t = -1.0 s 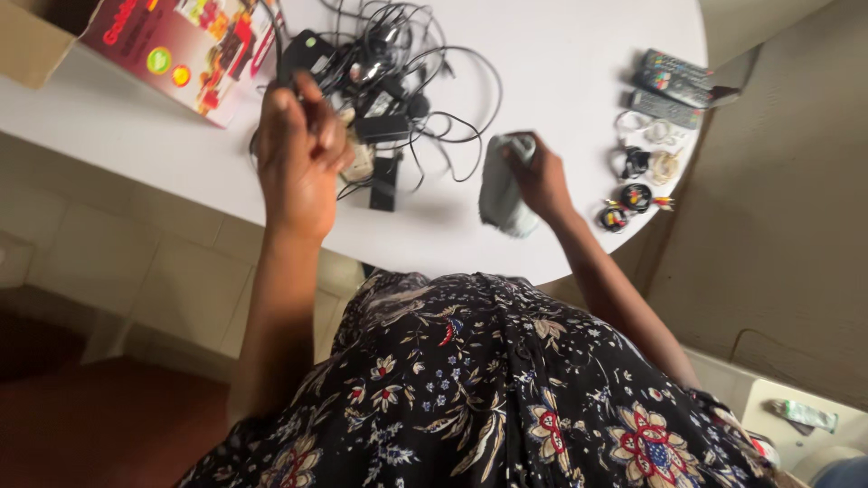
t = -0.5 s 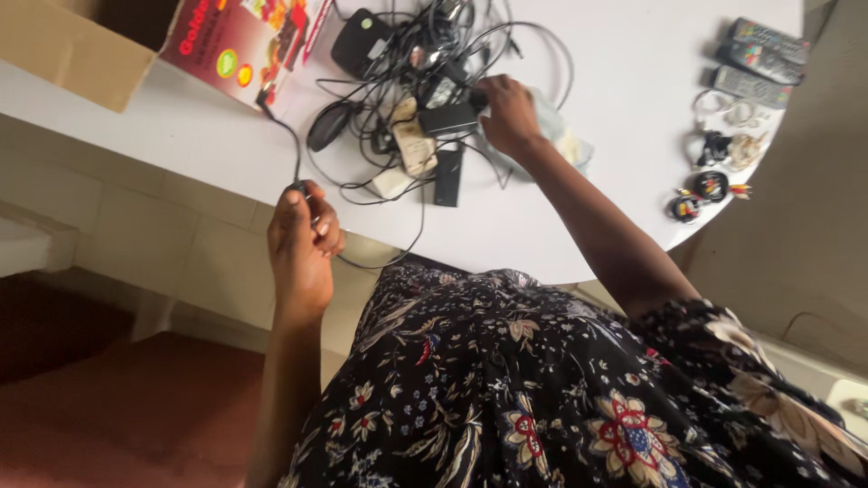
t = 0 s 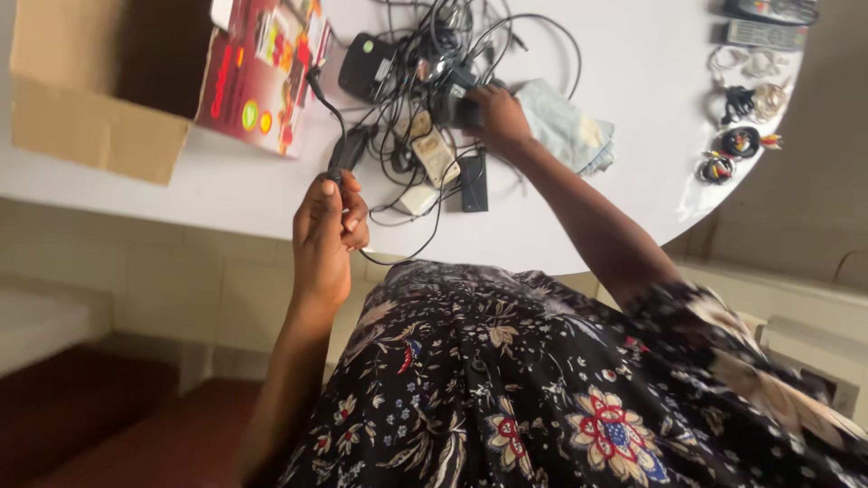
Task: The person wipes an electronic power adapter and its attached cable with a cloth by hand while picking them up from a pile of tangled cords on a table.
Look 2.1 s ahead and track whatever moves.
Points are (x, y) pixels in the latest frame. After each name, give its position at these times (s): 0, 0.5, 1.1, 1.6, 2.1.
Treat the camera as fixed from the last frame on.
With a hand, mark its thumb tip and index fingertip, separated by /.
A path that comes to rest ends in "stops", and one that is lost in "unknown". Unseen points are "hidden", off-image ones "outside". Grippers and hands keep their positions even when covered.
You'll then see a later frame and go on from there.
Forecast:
black power adapter with cable: (462, 107) (787, 138) (836, 85) (822, 52) (827, 27)
light grey-blue cloth: (562, 129) (562, 129) (562, 129) (562, 129) (507, 163)
left hand: (325, 184)/(355, 192) (543, 95)/(549, 115) (742, 109)/(739, 79) (766, 114)/(736, 105) (538, 180)/(545, 138)
right hand: (469, 134)/(467, 100) (774, 147)/(752, 129) (831, 106)/(824, 77) outside/(824, 49) (827, 91)/(812, 26)

